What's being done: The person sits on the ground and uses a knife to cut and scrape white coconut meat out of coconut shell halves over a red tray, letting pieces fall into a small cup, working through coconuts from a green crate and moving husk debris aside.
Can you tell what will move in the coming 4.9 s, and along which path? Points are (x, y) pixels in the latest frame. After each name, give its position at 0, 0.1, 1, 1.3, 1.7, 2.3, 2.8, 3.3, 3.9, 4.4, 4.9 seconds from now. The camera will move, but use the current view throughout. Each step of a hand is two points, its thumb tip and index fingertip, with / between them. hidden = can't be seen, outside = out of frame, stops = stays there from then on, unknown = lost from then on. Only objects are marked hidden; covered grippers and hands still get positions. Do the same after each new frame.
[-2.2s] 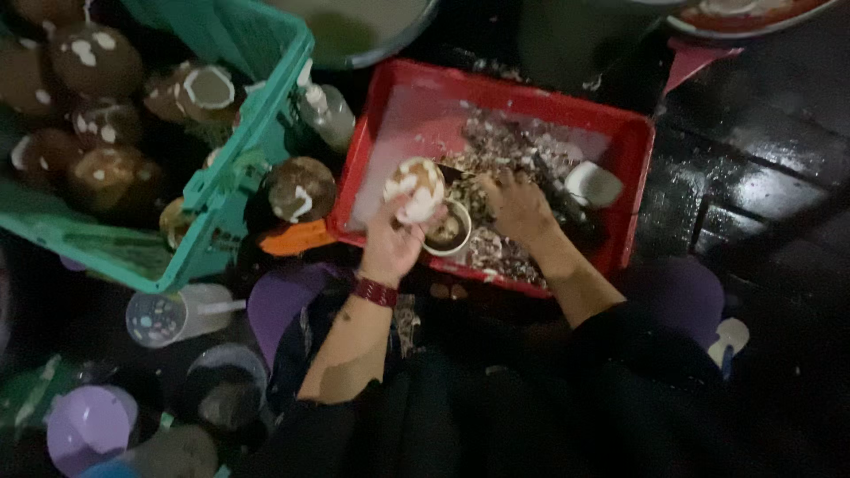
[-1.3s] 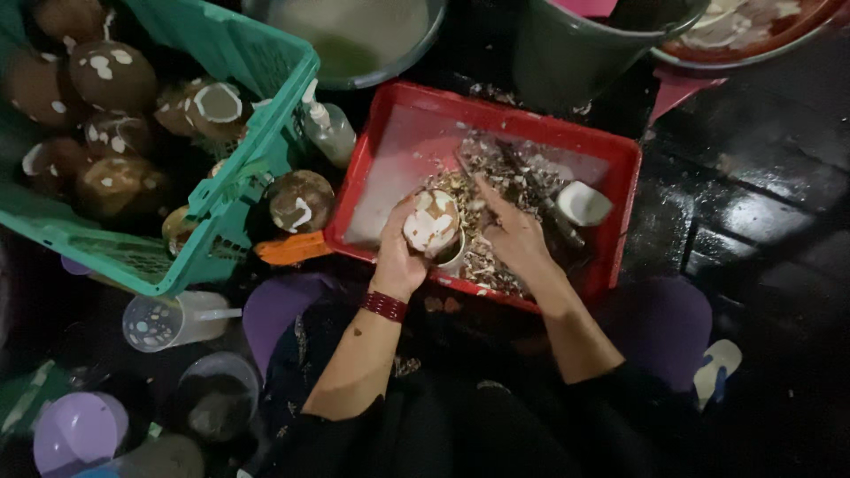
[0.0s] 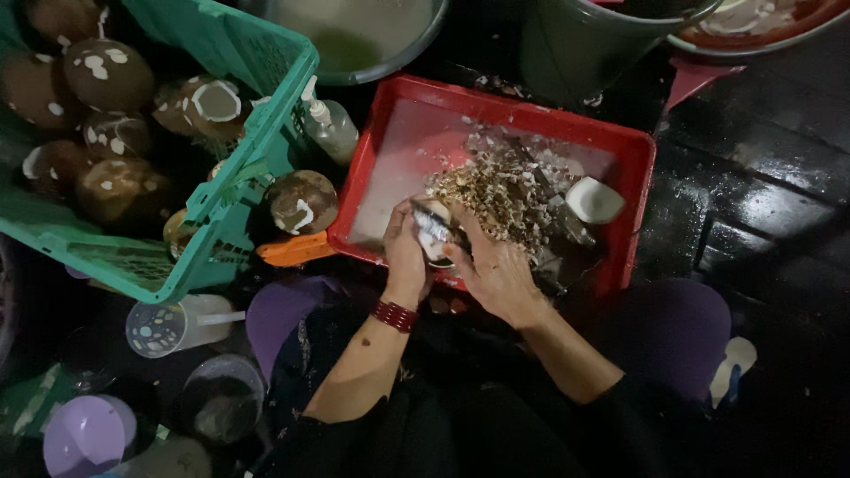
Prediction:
partly peeled coconut: (433, 228) (446, 242) (433, 237) (436, 239) (438, 240) (440, 225) (444, 227) (451, 242) (450, 239) (460, 236) (444, 225)
dark-bladed knife: (445, 228) (449, 214) (443, 222) (448, 217) (449, 208) (449, 230) (446, 231) (450, 208) (451, 216) (483, 253) (440, 240)
left hand: (415, 214)/(425, 202) (429, 219)/(429, 202) (427, 222)/(434, 201) (445, 240)/(437, 208) (453, 242)/(438, 214) (463, 263)/(449, 202) (469, 263)/(449, 203) (468, 271)/(448, 216) (467, 258)/(445, 211) (465, 257)/(460, 206) (469, 257)/(451, 198)
right hand: (451, 248)/(461, 202) (453, 235)/(463, 206) (458, 251)/(468, 206) (468, 247)/(479, 216) (464, 234)/(477, 214) (460, 256)/(473, 196) (457, 250)/(477, 197) (463, 231)/(484, 204) (464, 241)/(467, 204) (481, 205)/(469, 223) (449, 260)/(467, 194)

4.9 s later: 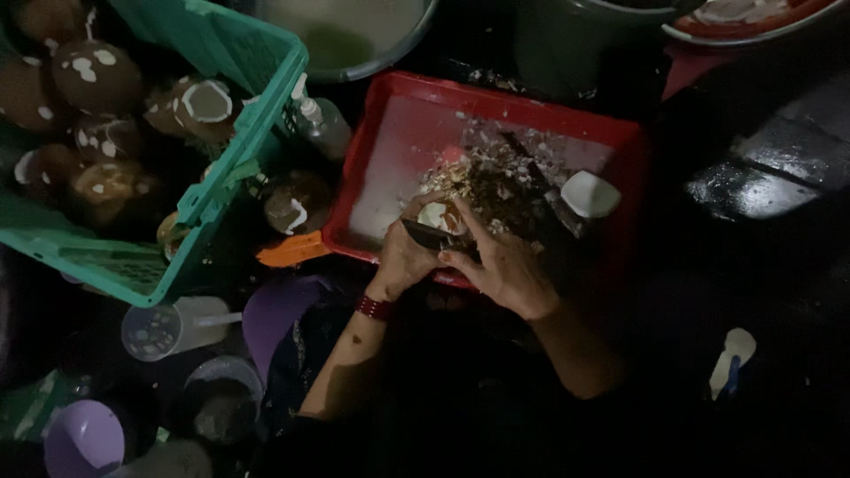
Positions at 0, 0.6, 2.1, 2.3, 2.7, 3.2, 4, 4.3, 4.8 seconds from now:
partly peeled coconut: (440, 222) (457, 242) (435, 232) (438, 231) (450, 238) (438, 227) (448, 233) stops
dark-bladed knife: (436, 238) (448, 194) (443, 227) (441, 229) (447, 200) (439, 220) (483, 248) (439, 235) (438, 223)
right hand: (445, 257)/(462, 191) (456, 218)/(476, 216) (448, 244)/(461, 194) (450, 249)/(464, 201) (455, 226)/(472, 209) (449, 240)/(465, 191) (467, 213)/(459, 213) (444, 253)/(466, 199) (446, 242)/(466, 208)

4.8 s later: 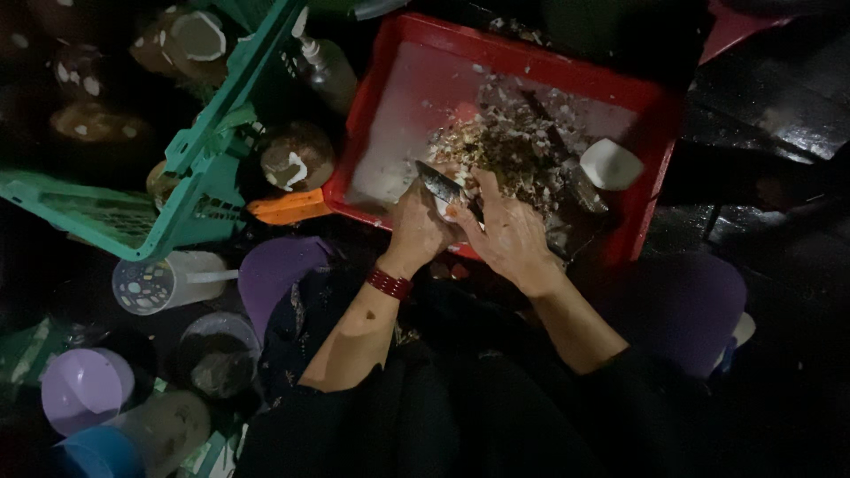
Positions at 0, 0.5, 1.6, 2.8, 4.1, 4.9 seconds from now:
dark-bladed knife: (446, 187) (496, 229) (437, 185) (449, 188) (512, 235) (453, 187)
left hand: (472, 222)/(456, 170) (469, 222)/(447, 164) (463, 215)/(440, 177) (460, 201)/(442, 162) (488, 227)/(457, 165) (465, 221)/(441, 161)
right hand: (454, 209)/(477, 173) (488, 171)/(474, 185) (446, 203)/(464, 163) (458, 211)/(481, 167) (503, 162)/(485, 175) (456, 219)/(480, 157)

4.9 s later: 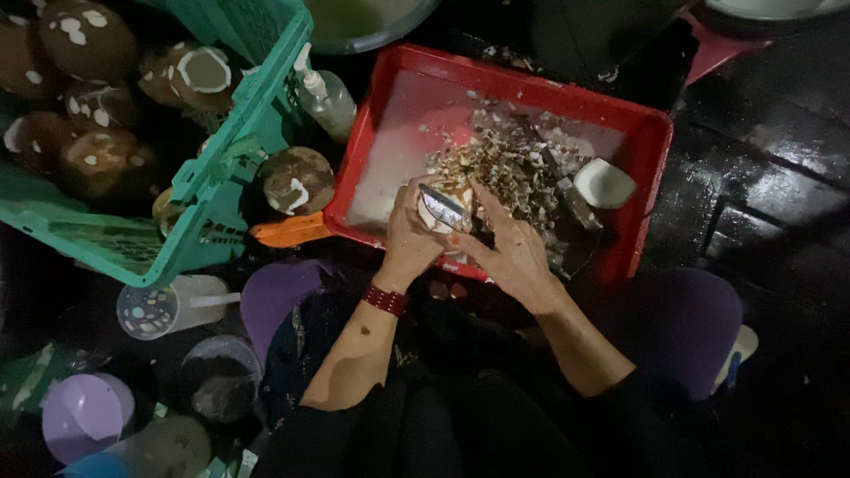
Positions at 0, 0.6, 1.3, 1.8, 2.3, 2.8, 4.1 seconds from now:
partly peeled coconut: (444, 208) (454, 221) (457, 214) (450, 217) (464, 226) (444, 210) (443, 206)
dark-bladed knife: (450, 207) (469, 191) (495, 242) (453, 201) (498, 249) (466, 200) (455, 201)
left hand: (463, 240)/(438, 182) (470, 238)/(442, 187) (478, 240)/(441, 181) (467, 248)/(447, 191) (483, 237)/(462, 192) (473, 236)/(442, 177) (459, 245)/(445, 181)
right hand: (453, 238)/(476, 178) (463, 214)/(477, 193) (482, 200)/(471, 197) (458, 232)/(475, 187) (482, 199)/(474, 204) (464, 225)/(465, 178) (464, 229)/(476, 180)

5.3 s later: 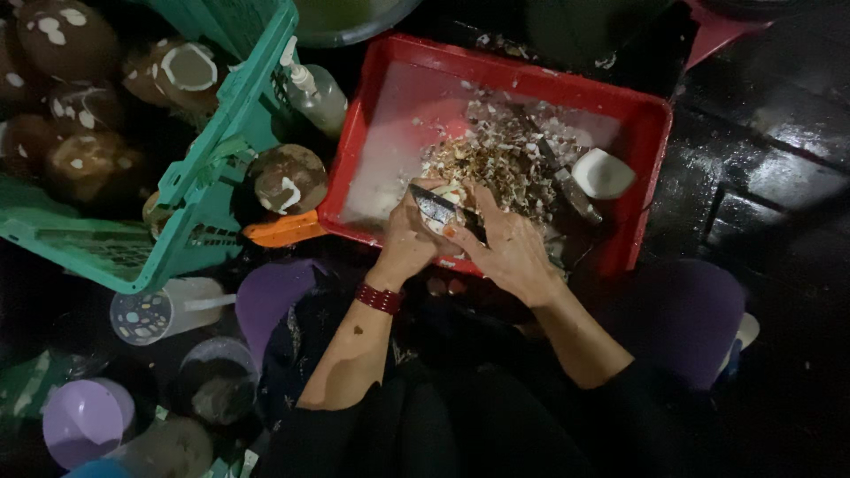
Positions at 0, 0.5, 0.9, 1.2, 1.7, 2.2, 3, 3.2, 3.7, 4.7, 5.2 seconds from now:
partly peeled coconut: (442, 210) (438, 207) (447, 220) (442, 210) (453, 220) (439, 198) (413, 182) (426, 199) (426, 199) (409, 191) (424, 192)
dark-bladed knife: (444, 208) (444, 210) (449, 194) (448, 206) (463, 184) (513, 220) (477, 198) (443, 192) (441, 191) (483, 215) (464, 197)
left hand: (467, 250)/(444, 185) (461, 246)/(447, 184) (463, 234)/(459, 188) (465, 247)/(450, 183) (471, 248)/(455, 189) (456, 226)/(435, 176) (417, 209)/(414, 181) (421, 223)/(423, 162) (442, 225)/(424, 170) (370, 174)/(411, 165) (395, 173)/(417, 162)
right hand: (451, 229)/(469, 181) (458, 231)/(474, 182) (464, 225)/(473, 193) (461, 232)/(474, 180) (476, 214)/(481, 198) (501, 177)/(498, 184) (496, 229)/(489, 215) (463, 234)/(471, 193) (465, 235)/(464, 227) (484, 236)/(479, 229) (469, 217)/(476, 211)

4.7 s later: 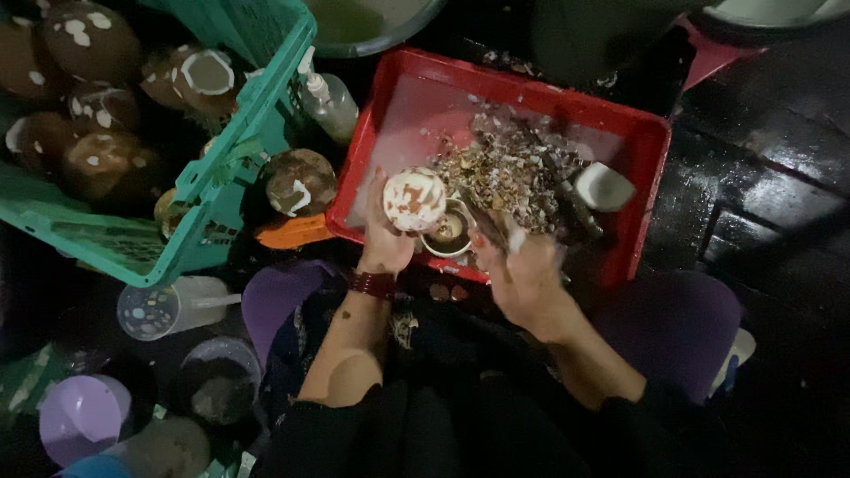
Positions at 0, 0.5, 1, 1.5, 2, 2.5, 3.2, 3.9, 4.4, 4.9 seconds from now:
partly peeled coconut: (414, 199) (429, 200) (444, 208) (365, 26) (371, 12) outside (476, 144) (463, 202) (509, 196) (467, 205)
dark-bladed knife: (486, 223) (467, 206) hidden hidden hidden hidden hidden hidden hidden (509, 210)
white coconut meat halves: hidden hidden hidden hidden hidden (403, 1) (492, 147) (572, 173) (517, 192) (549, 214)
left hand: (377, 181)/(416, 174) (402, 181)/(423, 171) (444, 196)/(442, 171) (389, 42)/outside (372, 11)/outside (387, 3)/outside (491, 156)/(466, 108) (457, 197)/(466, 160) (500, 198)/(482, 174) (459, 211)/(460, 187)
right hand: (487, 244)/(482, 237) (472, 226)/(478, 221) (464, 229)/(433, 170) (411, 59)/(418, 63) (392, 51)/(392, 40) (395, 17)/outside (485, 167)/(483, 114) (573, 168)/(550, 160) (516, 196)/(529, 160) (554, 221)/(557, 204)

